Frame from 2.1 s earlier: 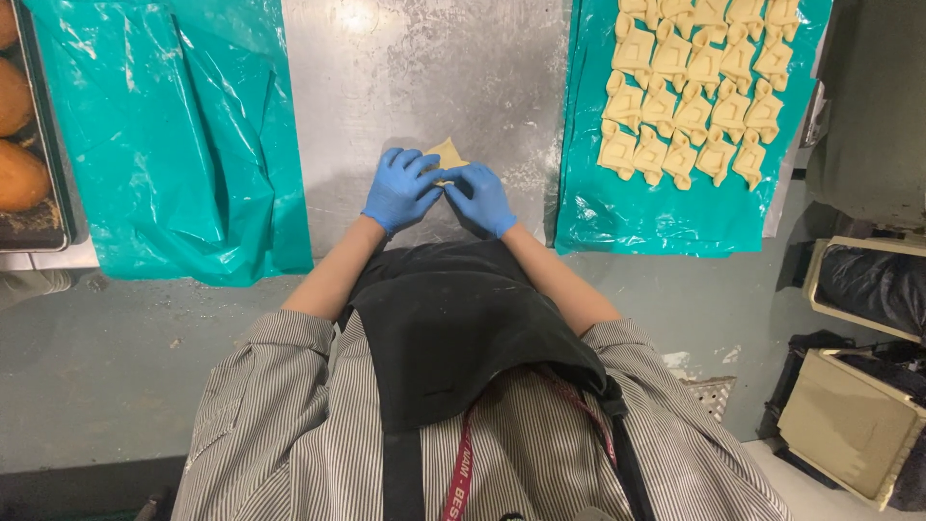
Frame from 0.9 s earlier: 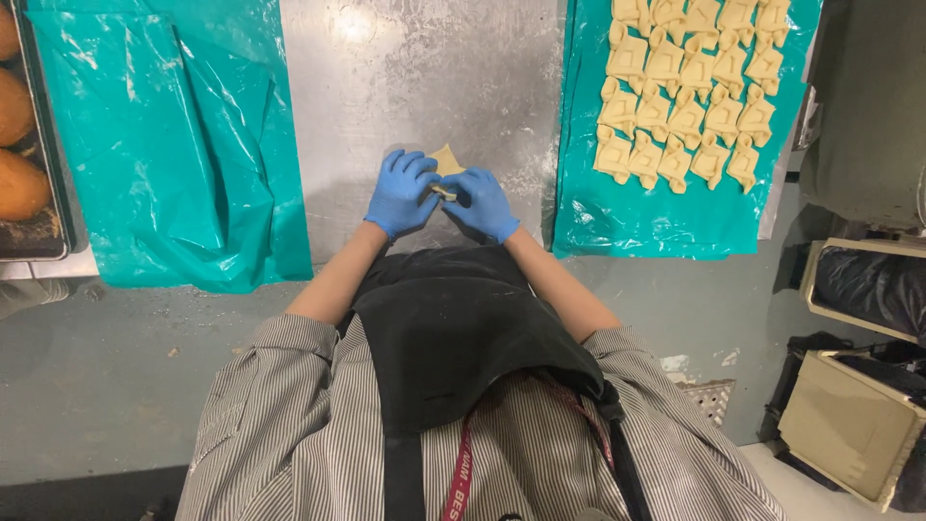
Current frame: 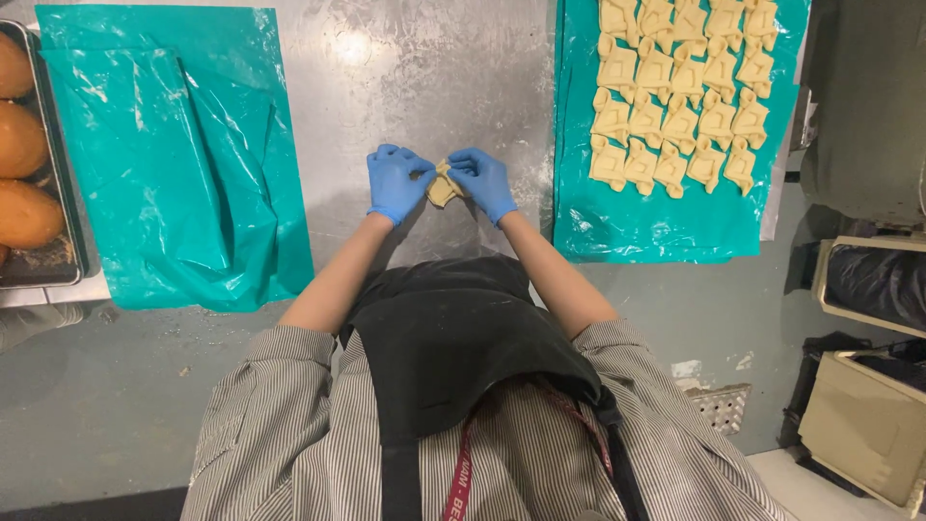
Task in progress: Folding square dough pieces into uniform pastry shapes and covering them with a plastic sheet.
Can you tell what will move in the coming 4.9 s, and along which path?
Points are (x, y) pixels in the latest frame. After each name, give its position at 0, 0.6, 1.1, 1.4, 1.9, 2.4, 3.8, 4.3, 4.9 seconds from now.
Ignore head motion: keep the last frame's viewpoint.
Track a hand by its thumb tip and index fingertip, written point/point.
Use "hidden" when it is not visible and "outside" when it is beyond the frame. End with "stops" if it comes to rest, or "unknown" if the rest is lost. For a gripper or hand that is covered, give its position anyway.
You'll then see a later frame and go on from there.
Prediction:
square dough piece folded into a pastry: (443, 184) (441, 182) (443, 181) (441, 176) (440, 183) (443, 186) (533, 185) (592, 194) (593, 206)
left hand: (433, 175)/(431, 171) (439, 187)/(441, 173) (443, 192)/(440, 175) (445, 200)/(441, 193) (434, 174)/(429, 173) (441, 190)/(437, 169) (523, 179)/(526, 168) (577, 195)/(575, 186) (540, 170)/(530, 165)
right hand: (450, 171)/(452, 157) (449, 181)/(450, 170) (455, 190)/(457, 179) (451, 186)/(455, 179) (446, 178)/(451, 175) (445, 177)/(446, 165) (533, 199)/(532, 183) (605, 195)/(606, 182) (606, 204)/(621, 200)

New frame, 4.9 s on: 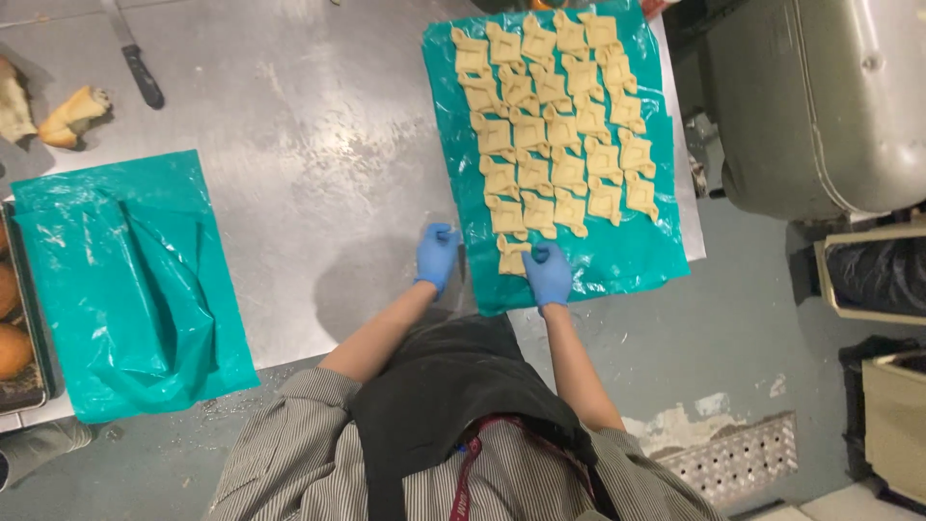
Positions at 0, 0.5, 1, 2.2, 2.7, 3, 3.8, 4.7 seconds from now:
square dough piece folded into a pastry: (512, 258) (522, 241) stops
small stack of dough pieces: hidden outside outside outside (357, 156) (287, 168) (285, 199) (285, 199)
left hand: (457, 233)/(448, 230) (312, 206)/(276, 205) (314, 199)/(278, 195) (321, 202)/(288, 196) (309, 201)/(281, 185) (303, 205)/(299, 203) (307, 206)/(309, 217) (306, 203)/(307, 214)
right hand: (522, 254)/(539, 248) (473, 171)/(484, 156) outside outside (340, 134)/(342, 123) (265, 152)/(273, 136) outside outside

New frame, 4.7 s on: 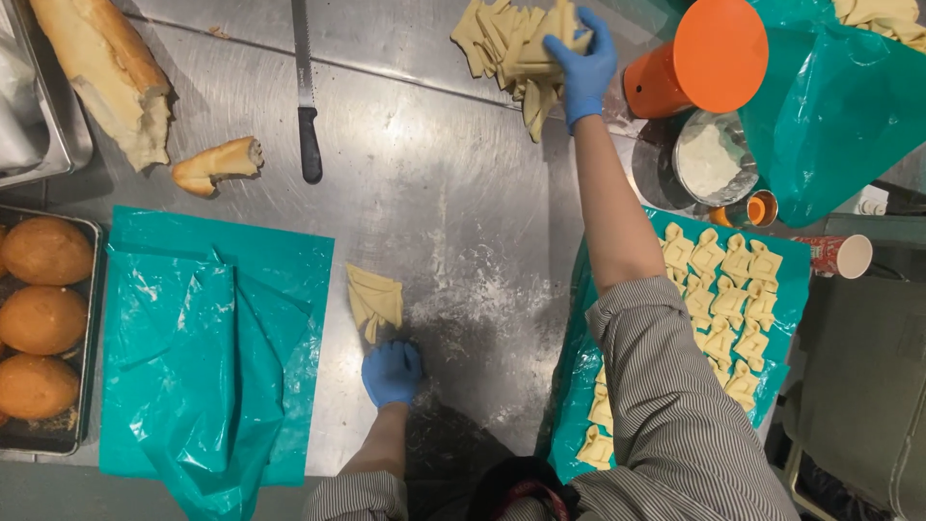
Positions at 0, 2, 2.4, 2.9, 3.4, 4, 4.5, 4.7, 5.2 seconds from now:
small stack of dough pieces: (554, 39) (404, 305) stops
large bunch of dough pieces: (530, 65) (551, 58) (546, 54) (546, 54) (550, 57) (554, 64) (579, 77) (597, 96) (499, 257)
right hand: (549, 39)/(579, 9) outside/(594, 10) (558, 18)/(586, 25) (553, 13)/(560, 24) (568, 23)/(563, 23) (568, 39)/(562, 35) (609, 78)/(599, 60) (632, 108)/(615, 83) (503, 253)/(471, 232)

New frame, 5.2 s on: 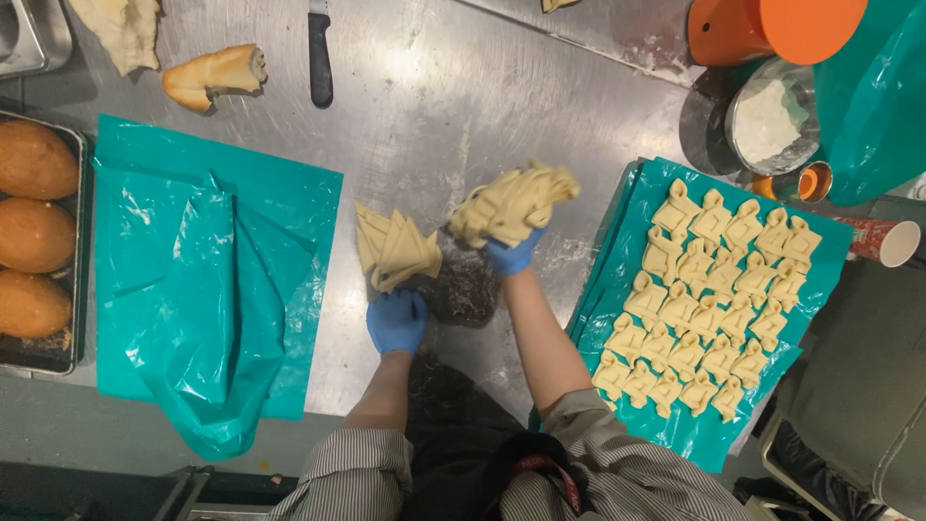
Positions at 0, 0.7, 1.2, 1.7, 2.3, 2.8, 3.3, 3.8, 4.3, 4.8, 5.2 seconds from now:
square dough piece folded into a pastry: hidden (439, 287) (439, 287) (439, 287) (439, 287) (439, 287) (439, 287) (439, 287) (439, 287) (439, 287) (465, 300)
large bunch of dough pieces: (511, 205) (421, 196) (432, 187) stops
stack of dough pieces: (558, 4) hidden hidden hidden outside outside outside (525, 120) (501, 158) stops
left hand: (415, 294)/(408, 306) (419, 300)/(410, 288) (419, 296)/(412, 293) (423, 290)/(412, 281) (435, 282)/(423, 274) (433, 281)/(425, 275) (436, 285)/(428, 281) (431, 290)/(424, 279) (435, 278)/(430, 285) (434, 309)/(428, 316) (465, 306)/(454, 302)
right hand: (518, 201)/(484, 175) (468, 180)/(481, 174) (503, 177)/(506, 184) (476, 217)/(484, 208) outside outside outside (546, 115)/(535, 85) (534, 218)/(569, 203) (519, 368)/(518, 352) (514, 357)/(512, 340)

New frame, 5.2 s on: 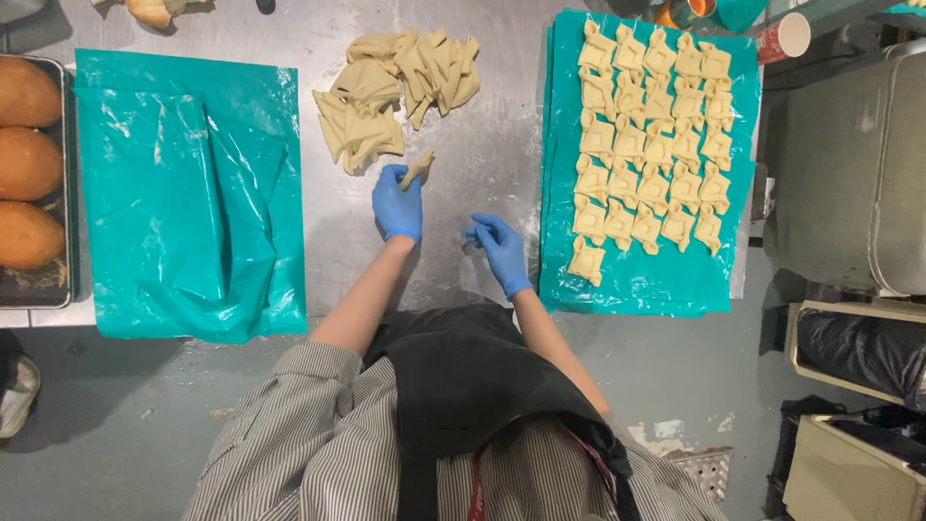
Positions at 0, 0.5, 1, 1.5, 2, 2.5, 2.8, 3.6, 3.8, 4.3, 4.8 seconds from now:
square dough piece folded into a pastry: (417, 171) (440, 217) (443, 218) (449, 215) (449, 216) (454, 217) (453, 213) (452, 218) stops
left hand: (417, 175)/(405, 172) (443, 224)/(440, 214) (437, 215)/(431, 212) (436, 219)/(421, 205) (433, 222)/(419, 208) (441, 244)/(447, 236) (452, 240)/(447, 235) (446, 215)/(441, 212) (447, 215)/(444, 215) (448, 214)/(443, 196) (443, 246)/(448, 233)
right hand: (478, 228)/(474, 215) (454, 216)/(453, 215) (459, 214)/(454, 215) (461, 222)/(471, 207) (461, 229)/(476, 203) (466, 246)/(465, 234) (466, 233)/(466, 226) (457, 214)/(460, 204) (454, 209)/(458, 205) (450, 200)/(456, 194) (456, 247)/(455, 241)

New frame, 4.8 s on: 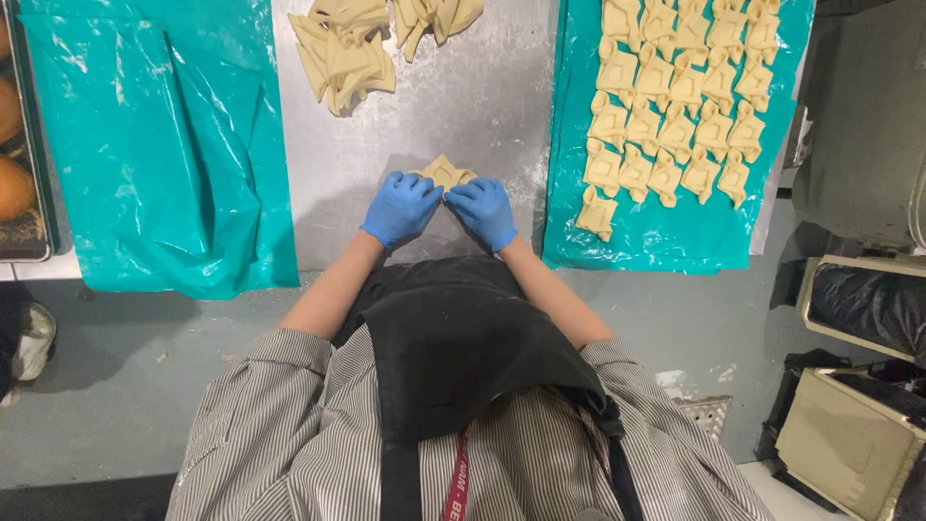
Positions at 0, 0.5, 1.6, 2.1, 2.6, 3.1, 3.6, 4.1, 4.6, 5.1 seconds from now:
square dough piece folded into a pastry: (443, 175) (452, 176) (462, 189) (566, 206) (609, 221) (611, 218) (627, 222) stops
left hand: (434, 203)/(440, 189) (440, 191)/(439, 177) (458, 180)/(461, 166) (543, 210)/(546, 191) (534, 198)/(535, 181) (497, 184)/(499, 171) (410, 129)/(406, 117) (392, 114)/(387, 109) (410, 154)/(406, 158) (408, 156)/(405, 157)
right hand: (449, 204)/(447, 197) (449, 215)/(443, 197) (486, 201)/(500, 182) (578, 205)/(574, 196) (617, 223)/(615, 216) (615, 217)/(636, 213) (576, 166)/(590, 151) (455, 131)/(458, 109) outside outside

